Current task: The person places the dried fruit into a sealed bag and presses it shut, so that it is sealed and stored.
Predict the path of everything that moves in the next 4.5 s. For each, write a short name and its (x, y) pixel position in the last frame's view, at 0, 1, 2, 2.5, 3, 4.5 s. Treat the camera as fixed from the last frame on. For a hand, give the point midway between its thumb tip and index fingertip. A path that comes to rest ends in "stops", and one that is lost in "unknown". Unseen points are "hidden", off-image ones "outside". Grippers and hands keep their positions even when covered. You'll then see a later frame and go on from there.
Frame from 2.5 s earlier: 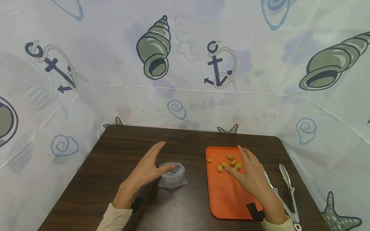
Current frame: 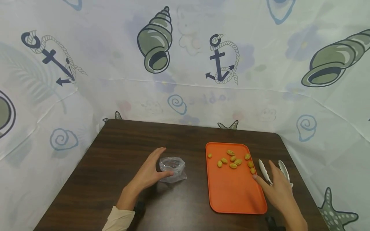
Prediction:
metal tongs with white tips: (277, 176) (277, 176) (277, 176) (277, 176) (263, 171) (262, 165)
right hand: (256, 167) (260, 172) (268, 178) (272, 181) (276, 184) (278, 185)

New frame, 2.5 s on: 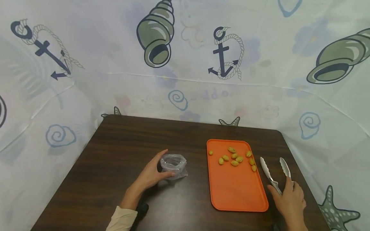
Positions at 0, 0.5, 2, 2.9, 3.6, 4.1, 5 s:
metal tongs with white tips: (279, 178) (276, 177) (276, 171) (269, 168) (265, 165) (261, 169) (249, 176)
right hand: (274, 179) (278, 182) (280, 183) (275, 183) (272, 181) (268, 185) (255, 188)

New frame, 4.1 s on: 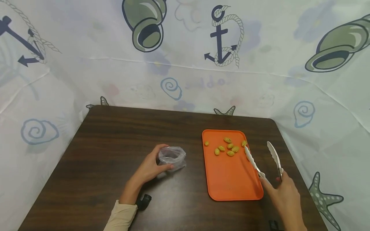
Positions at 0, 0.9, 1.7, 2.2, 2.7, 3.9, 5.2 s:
metal tongs with white tips: (270, 170) (257, 175) (249, 176) (247, 176) (245, 174) (246, 173) (246, 166)
right hand: (265, 176) (251, 179) (246, 180) (244, 180) (243, 179) (243, 178) (242, 173)

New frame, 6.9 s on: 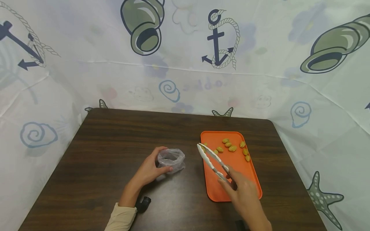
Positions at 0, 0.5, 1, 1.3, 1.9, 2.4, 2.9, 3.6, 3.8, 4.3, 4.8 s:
metal tongs with white tips: (219, 167) (204, 168) (194, 165) (190, 166) (188, 166) (189, 164) (201, 161) (219, 161) (224, 161) (234, 162) (242, 161)
yellow-green dried fruit: (204, 149) (189, 152) (179, 151) (175, 153) (174, 153) (172, 157) (170, 161) stops
right hand: (217, 176) (203, 177) (196, 174) (192, 174) (188, 172) (190, 171) (200, 169) (215, 169) (219, 169) (230, 170) (238, 168)

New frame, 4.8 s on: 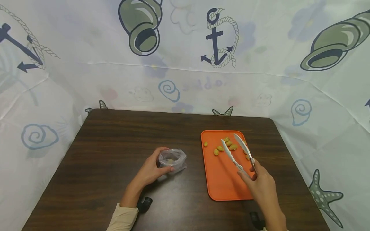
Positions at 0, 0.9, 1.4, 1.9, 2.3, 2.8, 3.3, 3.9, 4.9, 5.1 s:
yellow-green dried fruit: (233, 148) (233, 148) (233, 148) (233, 148) (233, 148) (233, 148) (233, 148) (235, 144) (232, 137) (230, 136)

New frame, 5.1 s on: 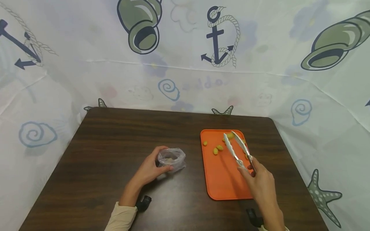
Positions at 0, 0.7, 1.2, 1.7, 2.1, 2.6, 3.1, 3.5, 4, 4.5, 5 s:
metal tongs with white tips: (243, 157) (239, 154) (234, 153) (233, 153) (226, 153) (216, 155) (208, 155) (199, 156) (191, 159) (185, 162) (184, 163)
yellow-green dried fruit: (230, 136) (225, 134) (224, 137) (222, 138) (215, 138) (204, 140) (196, 141) (188, 142) (180, 146) (174, 149) (170, 152)
right hand: (237, 164) (234, 164) (229, 163) (228, 161) (221, 162) (212, 164) (205, 163) (198, 163) (191, 165) (186, 166) (184, 167)

